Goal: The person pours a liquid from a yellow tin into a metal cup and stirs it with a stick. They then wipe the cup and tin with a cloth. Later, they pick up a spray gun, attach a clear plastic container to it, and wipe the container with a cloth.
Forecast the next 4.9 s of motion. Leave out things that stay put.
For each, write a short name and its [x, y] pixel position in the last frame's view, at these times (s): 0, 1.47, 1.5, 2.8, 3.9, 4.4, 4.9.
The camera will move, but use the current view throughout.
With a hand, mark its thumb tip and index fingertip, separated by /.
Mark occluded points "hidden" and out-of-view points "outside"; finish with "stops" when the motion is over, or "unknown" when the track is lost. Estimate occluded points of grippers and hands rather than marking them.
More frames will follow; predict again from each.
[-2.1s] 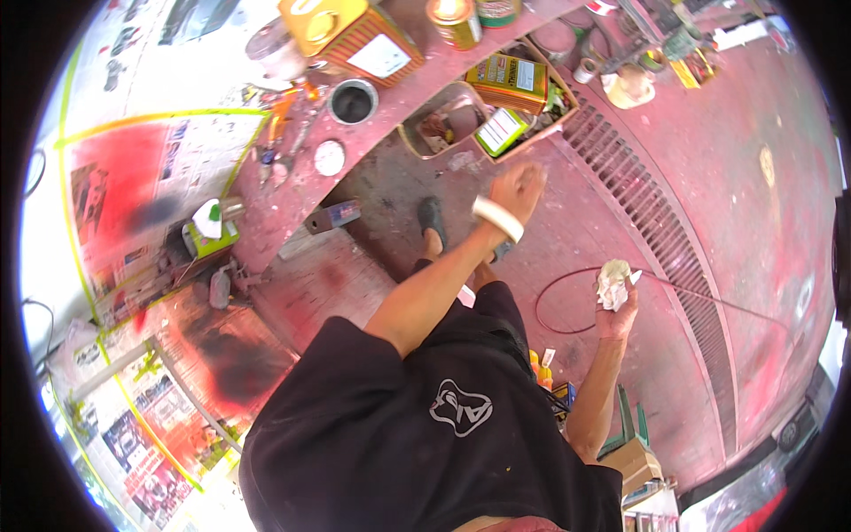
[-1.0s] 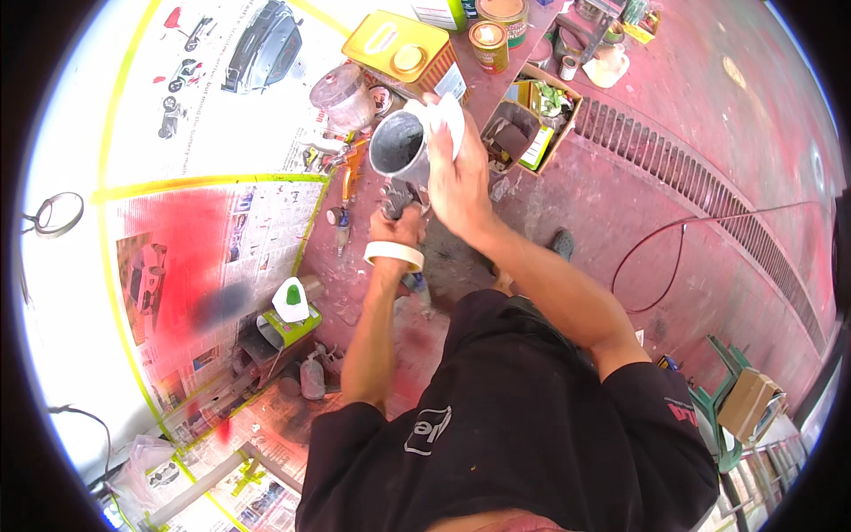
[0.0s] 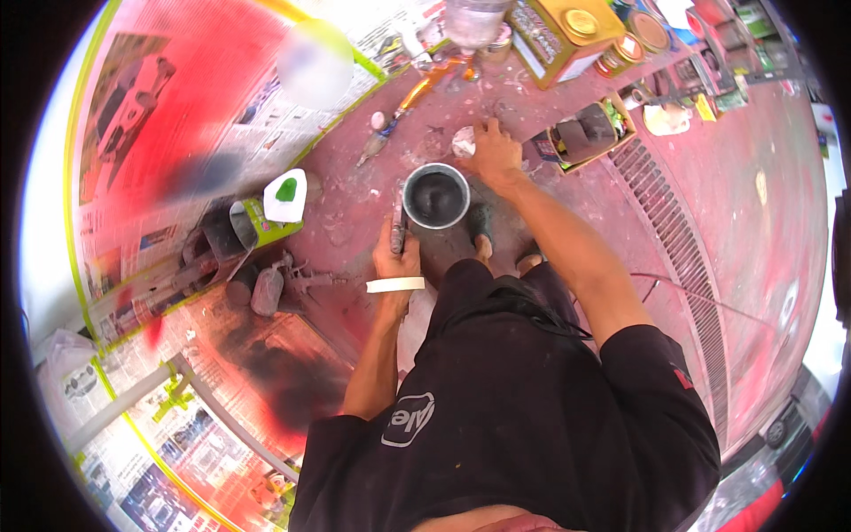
crumpled white cloth: hidden [736, 364] [735, 360] [821, 240] [811, 191] [773, 193] [750, 203]
spray gun with small metal cup: [422, 209] [665, 281] [672, 287] [779, 203] [783, 206] [728, 170] [558, 136]
round paint-speckled white lid: [465, 142] [676, 291] [681, 297] [783, 205] [793, 204] [740, 165] [572, 128]
roll of masking tape: [395, 283] [617, 279] [627, 283] [761, 204] [765, 233] [698, 224] [505, 193]
left hand: [408, 236]/[403, 216] [645, 280]/[659, 257] [652, 284]/[668, 263] [775, 208]/[773, 202] [780, 221]/[780, 193] [718, 200]/[713, 167] [536, 153]/[525, 122]
right hand: [462, 160]/[479, 128] [729, 357]/[729, 352] [727, 355]/[733, 350] [824, 241]/[811, 239] [817, 180]/[810, 189] [779, 175]/[769, 180] [749, 199]/[745, 190]

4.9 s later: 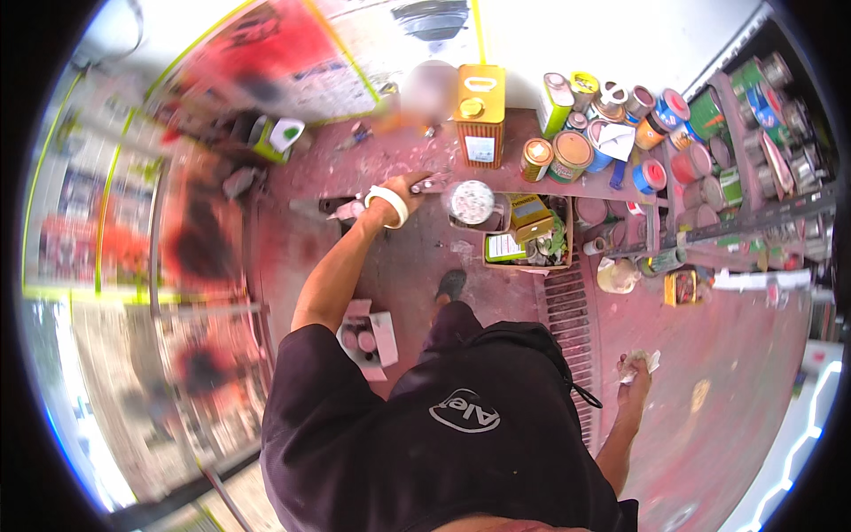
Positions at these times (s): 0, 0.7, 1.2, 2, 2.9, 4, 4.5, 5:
crumpled white cloth: [637, 366] [567, 389] [564, 350] [555, 261] [569, 321] [542, 218] [649, 301] [613, 265]
spray gun with small metal cup: [448, 194] [429, 166] [424, 166] [427, 163] [332, 132] [335, 124] stops
round paint-speckled white lid: [472, 201] [445, 180] [435, 183] [438, 174] [343, 120] [345, 111] stops
roll of masking tape: [387, 205] [379, 169] [374, 166] [380, 178] [316, 171] [489, 235] [543, 314] [557, 261]
left hand: [423, 194]/[432, 173] [403, 166]/[413, 153] [401, 165]/[410, 140] [402, 163]/[405, 139] [322, 150]/[319, 148] [502, 157]/[572, 194] [602, 244]/[634, 319] [609, 225]/[607, 212]
right hand: [637, 360]/[639, 352] [579, 379]/[573, 375] [573, 348]/[573, 340] [558, 254]/[557, 247] [571, 310]/[567, 307] [535, 218]/[555, 201] [641, 294]/[635, 287] [604, 254]/[587, 238]

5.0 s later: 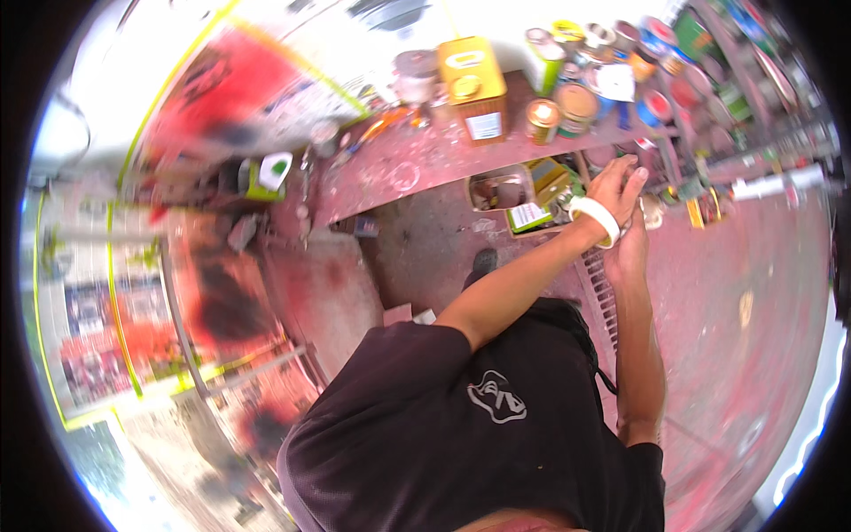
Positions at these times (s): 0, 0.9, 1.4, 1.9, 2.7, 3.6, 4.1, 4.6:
crumpled white cloth: [649, 210] [579, 272] [663, 420] [610, 501] outside outside outside outside
roll of masking tape: [594, 221] [584, 220] [698, 411] [622, 510] outside outside hidden hidden
left hand: [637, 171]/[629, 156] [611, 180]/[612, 178] [693, 425]/[699, 426] [628, 514]/[622, 514] outside outside outside [674, 523]/[676, 512]
right hand: [637, 201]/[616, 188] [598, 232]/[575, 234] [694, 423]/[690, 402] [614, 501]/[615, 505] outside outside outside outside

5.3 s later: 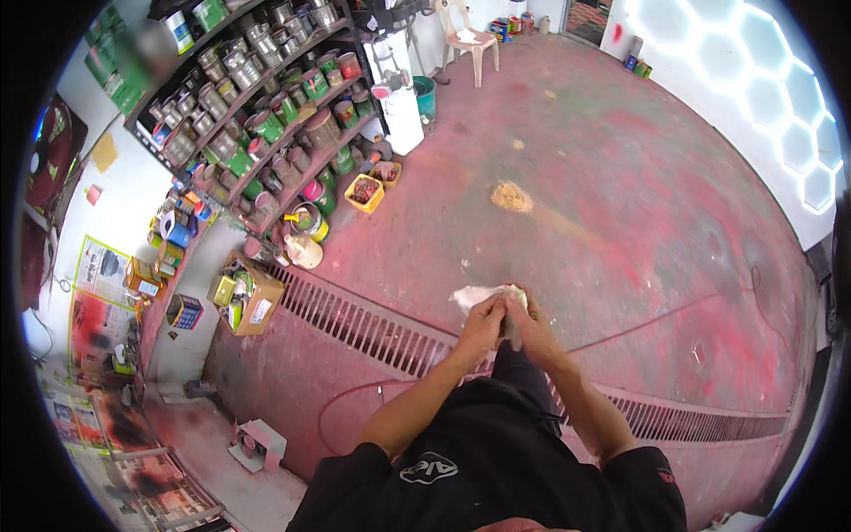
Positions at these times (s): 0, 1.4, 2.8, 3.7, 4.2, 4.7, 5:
crumpled white cloth: [487, 297] hidden hidden [463, 2] outside outside outside
left hand: [503, 293]/[515, 293] [440, 44]/[441, 50] outside/[442, 3] [493, 2]/[491, 3] outside outside outside
right hand: [521, 291]/[512, 287] outside outside outside/[454, 0] outside outside outside

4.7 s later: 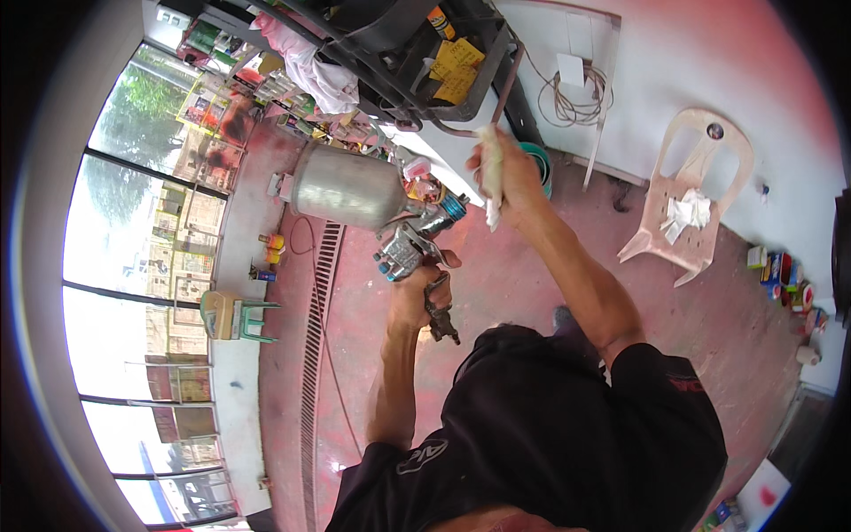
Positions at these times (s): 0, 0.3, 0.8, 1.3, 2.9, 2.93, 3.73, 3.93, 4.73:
crumpled white cloth: [491, 173] [433, 153] [505, 228] hidden [445, 221] [452, 220] [465, 223] [544, 197] [594, 139]
spray gun with blue knobs and large silver cup: [386, 215] [438, 214] [460, 215] [482, 228] [453, 246] [451, 245] [449, 246] [472, 209] [439, 81]
left hand: [439, 270]/[448, 255] [469, 272]/[478, 266] [471, 275]/[478, 269] [471, 268]/[461, 234] [437, 282]/[433, 251] [437, 283]/[432, 251] [427, 277]/[424, 246] [439, 250]/[440, 214] [446, 78]/[443, 90]
right hand: [489, 132]/[470, 146] [427, 135]/[425, 143] [467, 153]/[445, 167] [442, 200]/[442, 176] [453, 219]/[442, 213] [457, 213]/[447, 207] [470, 217]/[473, 209] [544, 179]/[540, 186] [598, 112]/[586, 122]

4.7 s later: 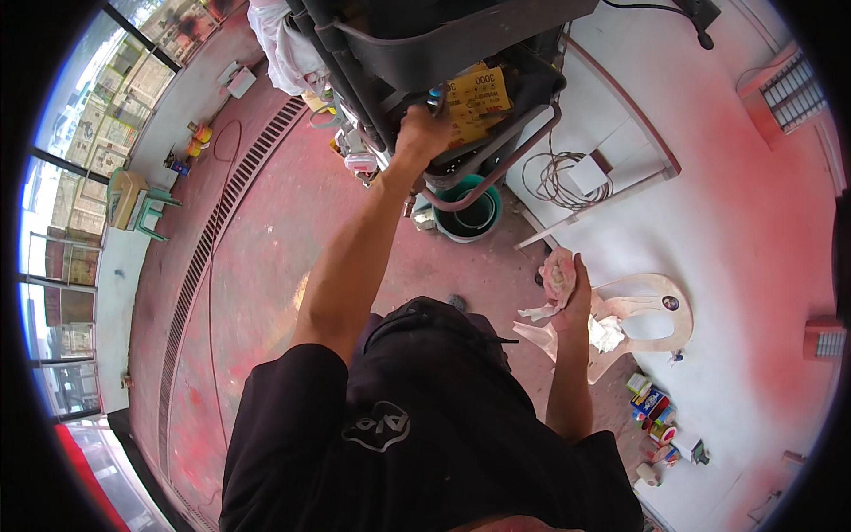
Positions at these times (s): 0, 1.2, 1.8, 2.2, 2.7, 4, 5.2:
crumpled white cloth: [556, 279] [472, 266] [173, 164] [194, 100] [197, 72] [269, 30] outside
left hand: [444, 111]/[431, 118] [283, 217]/[303, 207] [170, 175]/[195, 144] [166, 117]/[196, 103] [192, 87]/[196, 74] [260, 3]/outside outside
right hand: [580, 256]/[561, 256] [467, 256]/[462, 253] [175, 160]/[175, 153] [192, 96]/[195, 99] [197, 74]/[194, 77] [276, 20]/[278, 24] outside

